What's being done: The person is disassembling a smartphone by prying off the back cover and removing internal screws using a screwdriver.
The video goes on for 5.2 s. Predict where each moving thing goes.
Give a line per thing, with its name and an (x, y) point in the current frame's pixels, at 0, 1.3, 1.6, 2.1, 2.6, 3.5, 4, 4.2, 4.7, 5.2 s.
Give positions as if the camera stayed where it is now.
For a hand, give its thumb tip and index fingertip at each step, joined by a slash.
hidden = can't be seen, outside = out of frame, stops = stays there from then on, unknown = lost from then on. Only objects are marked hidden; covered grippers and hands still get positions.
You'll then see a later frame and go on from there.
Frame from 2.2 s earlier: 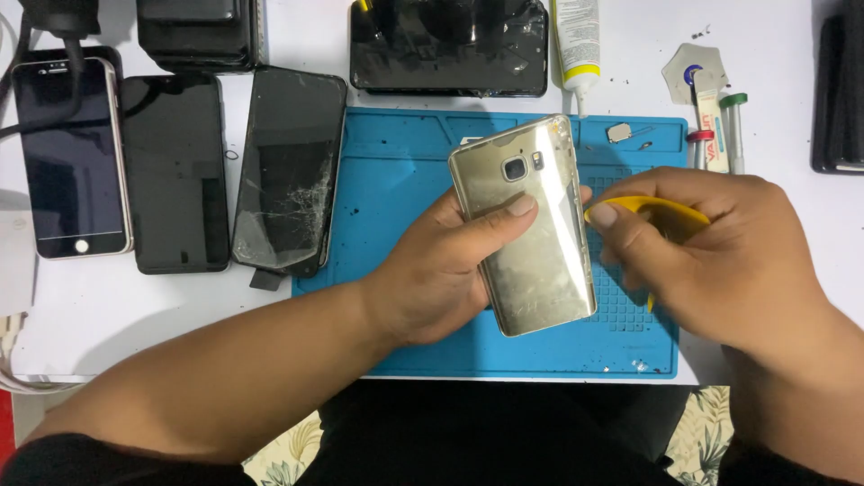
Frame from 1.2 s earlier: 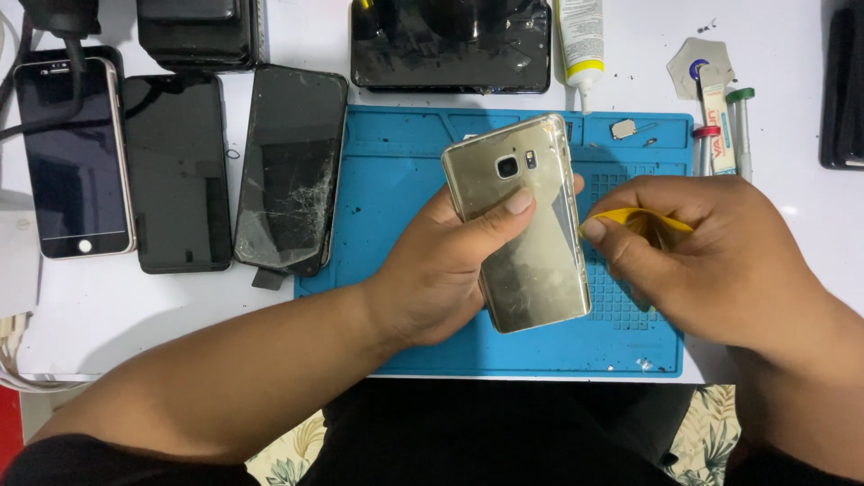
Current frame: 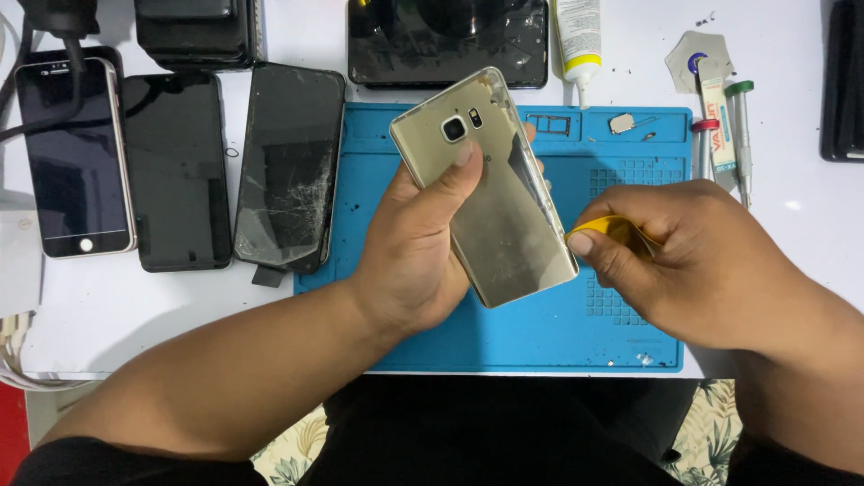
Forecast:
gold Samsung smartphone body: (485, 188) (507, 212) (530, 253) (531, 248) (537, 273) (520, 254) (524, 271) (523, 275) (515, 288) (512, 307)
phone back cover, gold outside and black inside: (485, 188) (507, 212) (530, 253) (531, 248) (537, 273) (520, 254) (524, 271) (523, 275) (515, 288) (512, 307)
yellow plastic sheet: (614, 231) (633, 228) (653, 210) (655, 206) (649, 221) (648, 201) (658, 208) (657, 207) (656, 202) (650, 220)
left hand: (472, 148)/(501, 115) (509, 176)/(545, 152) (542, 224)/(563, 191) (548, 221)/(575, 194) (564, 253)/(590, 216) (523, 202)/(567, 182) (451, 171)/(589, 202) (460, 167)/(595, 210) (477, 177)/(594, 212) (507, 192)/(591, 282)
right hand: (574, 243)/(578, 255) (577, 229)/(586, 262) (596, 197)/(602, 232) (597, 185)/(597, 225) (617, 165)/(609, 194) (598, 184)/(590, 204) (599, 186)/(594, 210) (605, 185)/(593, 201) (604, 193)/(575, 199) (592, 221)/(575, 234)

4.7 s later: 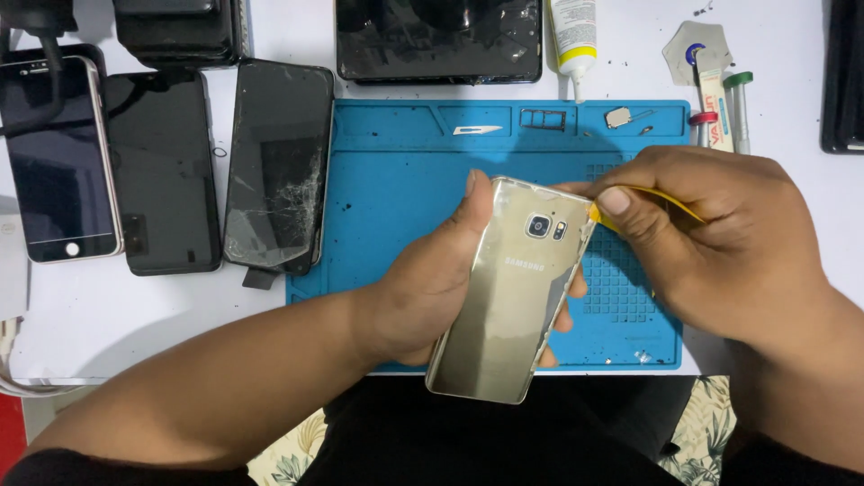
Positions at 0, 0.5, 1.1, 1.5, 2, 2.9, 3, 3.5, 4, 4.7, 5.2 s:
gold Samsung smartphone body: (510, 289) (508, 308) (510, 339) (505, 354) (539, 241) (434, 169) (428, 167) (423, 181) (426, 185) (416, 183) (412, 186)
phone back cover, gold outside and black inside: (510, 289) (508, 308) (510, 339) (505, 354) (539, 241) (434, 169) (428, 167) (423, 181) (426, 185) (416, 183) (412, 186)
yellow plastic sheet: (655, 200) (649, 219) (624, 234) (614, 246) (726, 186) (607, 273) (598, 273) (591, 273) (598, 255) (590, 258) (565, 282)
left hand: (470, 176)/(592, 210) (502, 191)/(589, 281) (539, 223)/(581, 355) (547, 234)/(577, 364) (373, 132)/(601, 200) (300, 163)/(433, 65) (278, 154)/(431, 73) (302, 119)/(435, 109) (294, 132)/(417, 106) (279, 133)/(409, 103) (290, 144)/(403, 110)
right hand: (601, 191)/(572, 197) (589, 220)/(572, 233) (566, 235)/(555, 251) (563, 246)/(549, 257) (663, 139)/(658, 157) (567, 179)/(567, 213) (562, 186)/(561, 209) (560, 209)/(561, 243) (573, 199)/(571, 236) (565, 202)/(557, 233) (549, 217)/(536, 239)

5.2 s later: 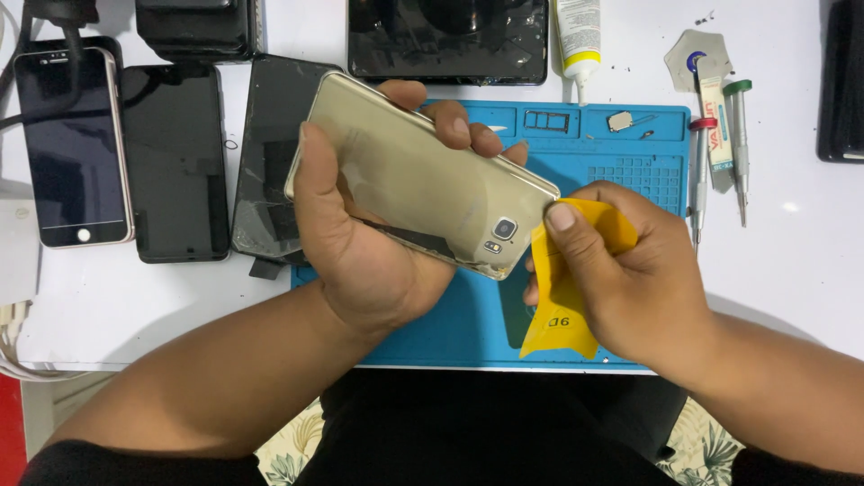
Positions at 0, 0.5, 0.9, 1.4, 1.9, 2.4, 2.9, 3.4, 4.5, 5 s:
gold Samsung smartphone body: (424, 175) (426, 180) (430, 178) (436, 186) (468, 214) (480, 211) (494, 241) (495, 265) (493, 280) (486, 288)
phone back cover, gold outside and black inside: (424, 175) (426, 180) (430, 178) (436, 186) (468, 214) (480, 211) (494, 241) (495, 265) (493, 280) (486, 288)
yellow plastic sheet: (567, 277) (588, 271) (592, 263) (574, 259) (586, 254) (604, 231) (584, 232) (588, 227) (611, 236) (581, 245)
left hand: (309, 132)/(417, 102) (338, 127)/(436, 119) (334, 111)/(443, 105) (367, 113)/(470, 123) (439, 121)/(526, 160) (389, 108)/(515, 116) (410, 119)/(509, 115) (448, 134)/(539, 146) (454, 136)/(572, 170) (477, 144)/(572, 192)
right hand: (552, 213)/(539, 236) (572, 209)/(564, 240) (572, 212)/(568, 255) (562, 227)/(572, 258) (555, 239)/(579, 270) (554, 234)/(562, 260) (549, 221)/(550, 254) (554, 202)/(553, 233) (583, 186)/(596, 246) (565, 205)/(588, 248)

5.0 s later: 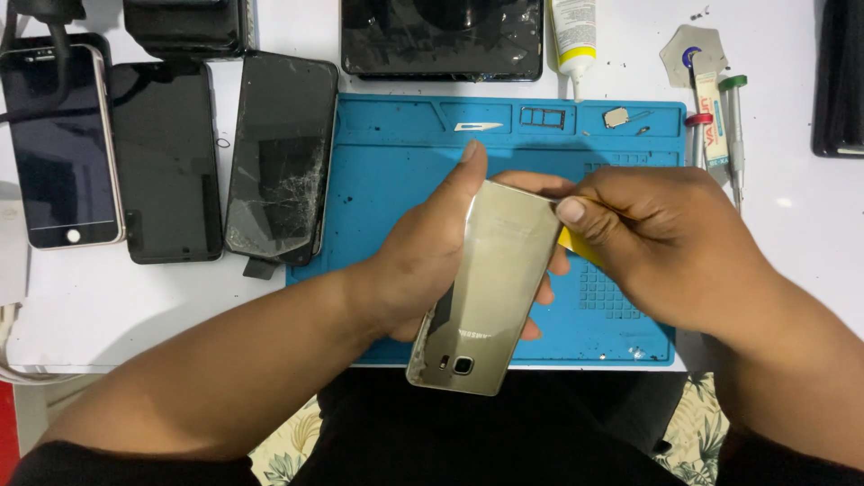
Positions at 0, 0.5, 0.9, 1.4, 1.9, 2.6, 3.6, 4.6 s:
gold Samsung smartphone body: (486, 288) (493, 329) (494, 321) (493, 333) (485, 334) (502, 319) (563, 146) (522, 197)
phone back cover, gold outside and black inside: (486, 288) (493, 329) (494, 321) (493, 333) (485, 334) (504, 322) (563, 143) (522, 197)
yellow plastic sheet: (581, 243) (598, 235) (595, 222) (583, 229) (575, 238) (595, 211) (717, 137) (622, 190)
left hand: (476, 142)/(571, 190) (533, 184)/(576, 318) (521, 173)/(581, 299) (538, 188)/(581, 327) (529, 188)/(563, 346) (508, 168)/(600, 257) (393, 85)/(537, 96) (484, 150)/(477, 111)
right hand: (564, 203)/(588, 247) (559, 236)/(569, 260) (555, 223)/(550, 237) (545, 227)/(537, 238) (536, 236)/(531, 243) (576, 195)/(578, 213) (673, 94)/(682, 134) (584, 171)/(594, 191)

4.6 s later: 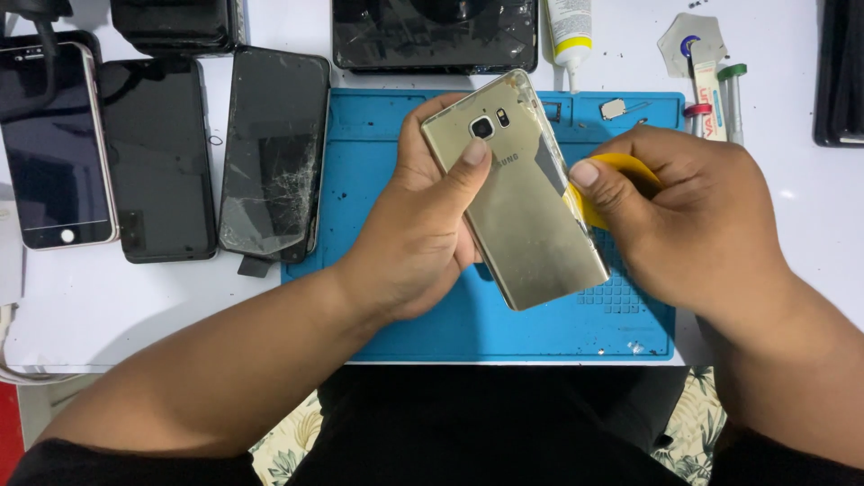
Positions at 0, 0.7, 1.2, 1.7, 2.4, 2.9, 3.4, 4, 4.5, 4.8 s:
gold Samsung smartphone body: (516, 192) (540, 244) (524, 254) (507, 270) (531, 251) (537, 243) (545, 226) (536, 240) stops
phone back cover, gold outside and black inside: (516, 192) (537, 242) (516, 251) (501, 267) (475, 254) (457, 247) (450, 236) (440, 221) (435, 246) (436, 249)
yellow plastic sheet: (617, 184) (637, 167) (629, 203) (611, 241) (685, 178) (645, 147) (659, 127) stops
left hand: (475, 145)/(469, 105) (519, 196)/(510, 136) (561, 264)/(514, 130) (565, 292)/(531, 155) (512, 217)/(514, 115) (483, 190)/(519, 109) (443, 152)/(505, 98) (437, 176)/(445, 119) (453, 181)/(419, 132) (451, 182)/(412, 141)
right hand: (579, 165)/(589, 185) (604, 128)/(609, 151) (593, 153)/(598, 155) (583, 168)/(597, 158) (670, 89)/(700, 60) (638, 112)/(680, 43) (573, 168)/(567, 118) (559, 184)/(549, 148) (553, 192)/(546, 146) (552, 192)/(546, 149)

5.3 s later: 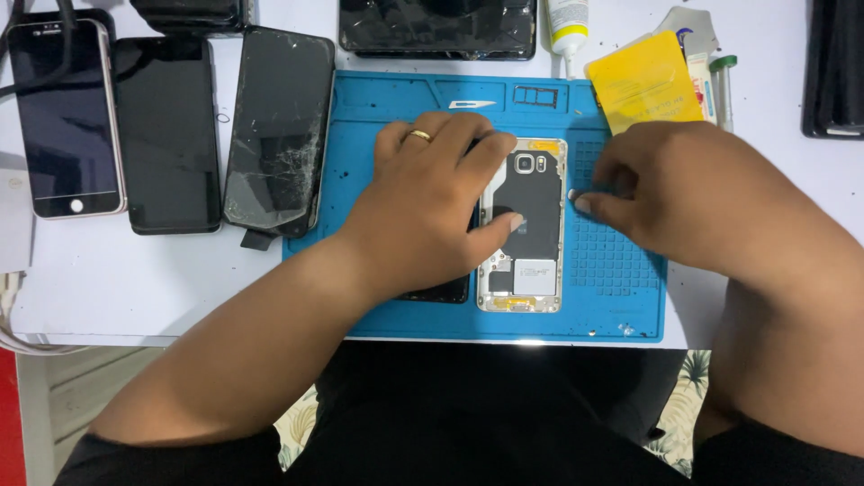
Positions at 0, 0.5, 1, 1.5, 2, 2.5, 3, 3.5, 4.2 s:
red-capped screwdriver: hidden hidden (689, 114) (756, 36) (629, 66) (600, 100) (576, 104) (538, 122) (527, 134)
thin metal pry tool: (578, 196) (638, 206) (638, 206) (638, 206) hidden hidden hidden hidden hidden
left hand: (513, 226)/(507, 150) (514, 212)/(508, 149) (520, 225)/(514, 174) (508, 215)/(480, 215) (506, 235)/(479, 233) (514, 250)/(496, 237) (514, 267)/(492, 239) (511, 264)/(478, 256) (511, 256)/(474, 255)
right hand: (584, 205)/(612, 201) (727, 84)/(739, 96) (680, 110)/(712, 136) (744, 83)/(756, 85) (583, 78)/outside (586, 119)/(647, 24) (560, 128)/(600, 46) (530, 142)/(543, 103) (528, 150)/(542, 120)

